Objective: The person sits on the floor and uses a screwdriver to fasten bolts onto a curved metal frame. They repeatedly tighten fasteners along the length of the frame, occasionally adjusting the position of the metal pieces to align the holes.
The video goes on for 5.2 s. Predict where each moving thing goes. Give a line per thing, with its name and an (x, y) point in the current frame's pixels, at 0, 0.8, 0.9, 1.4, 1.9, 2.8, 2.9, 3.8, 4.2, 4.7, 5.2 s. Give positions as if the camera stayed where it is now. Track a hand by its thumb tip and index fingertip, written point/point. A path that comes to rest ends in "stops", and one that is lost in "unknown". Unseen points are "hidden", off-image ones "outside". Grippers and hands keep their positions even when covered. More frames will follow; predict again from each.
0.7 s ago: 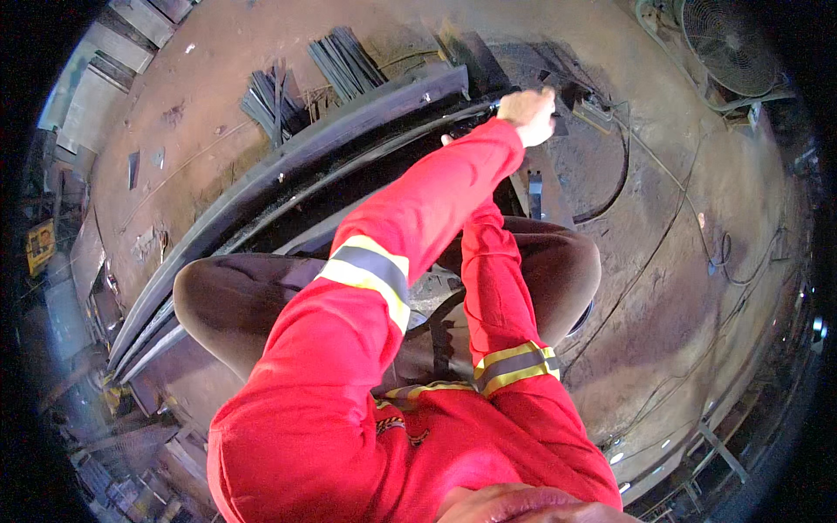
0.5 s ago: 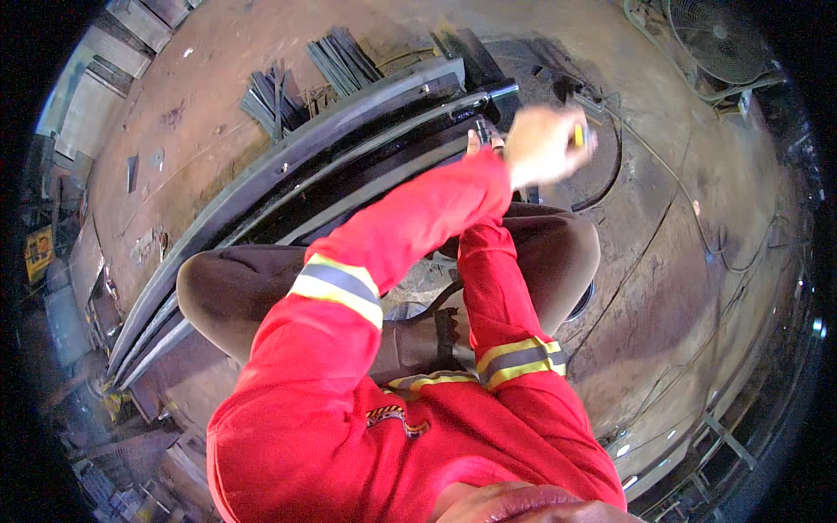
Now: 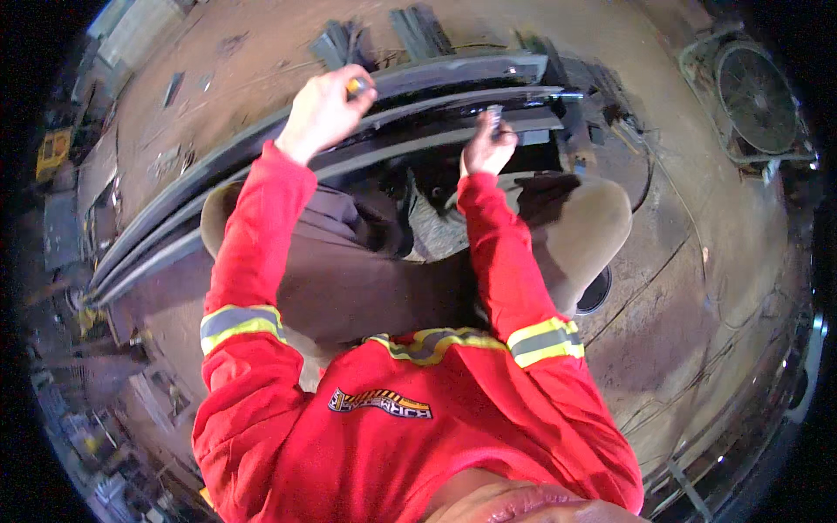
yellow and black screwdriver: (356, 88) (276, 129) (261, 141) (282, 144) hidden hidden hidden (231, 170) stops
teal and white screwdriver: hidden (248, 155) (248, 155) (248, 155) (248, 155) (274, 150) (270, 153) (275, 101) (256, 71) (236, 87) (244, 88)
small metal socket tool: (494, 120) (421, 144) (398, 153) (423, 137) (412, 122) (400, 116) (384, 130) hidden hidden hidden hidden
long gray metal frame: (373, 128) (373, 128) (373, 128) (373, 128) (325, 159) (308, 153) (304, 154) (327, 137) stops
left hand: (374, 92)/(367, 83) (290, 126)/(278, 131) (272, 137)/(262, 141) (289, 148)/(282, 144) (288, 189)/(294, 158) (293, 155)/(258, 167) (284, 155)/(257, 172) (298, 138)/(291, 120) (290, 94)/(284, 86) (297, 100)/(290, 92) (294, 95)/(284, 96)
right hand: (481, 113)/(481, 123) (409, 143)/(429, 146) (386, 159)/(407, 160) (423, 137)/(420, 145) (415, 126)/(412, 133) (397, 121)/(396, 129) (379, 137)/(390, 144) (386, 134)/(389, 147) (385, 135)/(386, 145) (381, 138)/(380, 149) (395, 138)/(403, 146)

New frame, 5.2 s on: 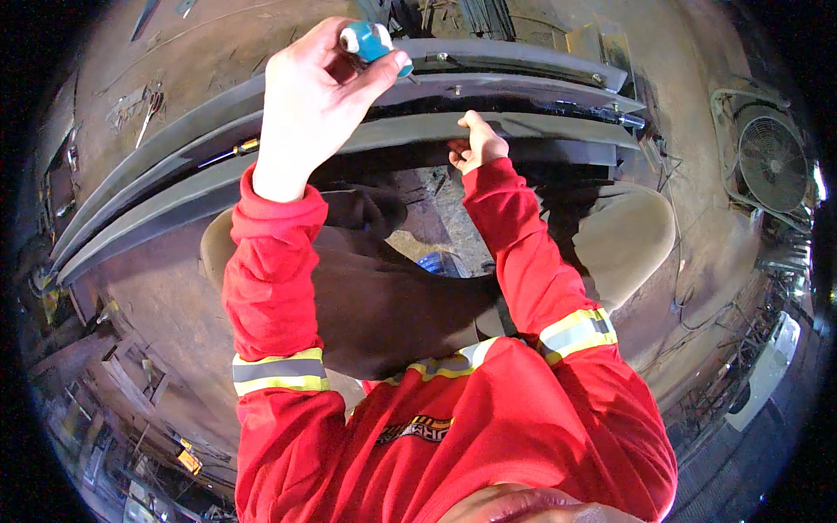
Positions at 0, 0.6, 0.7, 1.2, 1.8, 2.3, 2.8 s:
teal and white screwdriver: (375, 46) (394, 46) (400, 44) (396, 43) (397, 39) (390, 36) (381, 43)
left hand: (400, 58)/(375, 51) (415, 62)/(397, 49) (419, 63)/(401, 50) (420, 57)/(406, 36) (423, 53)/(409, 33) (417, 49)/(403, 29) (407, 54)/(393, 35)

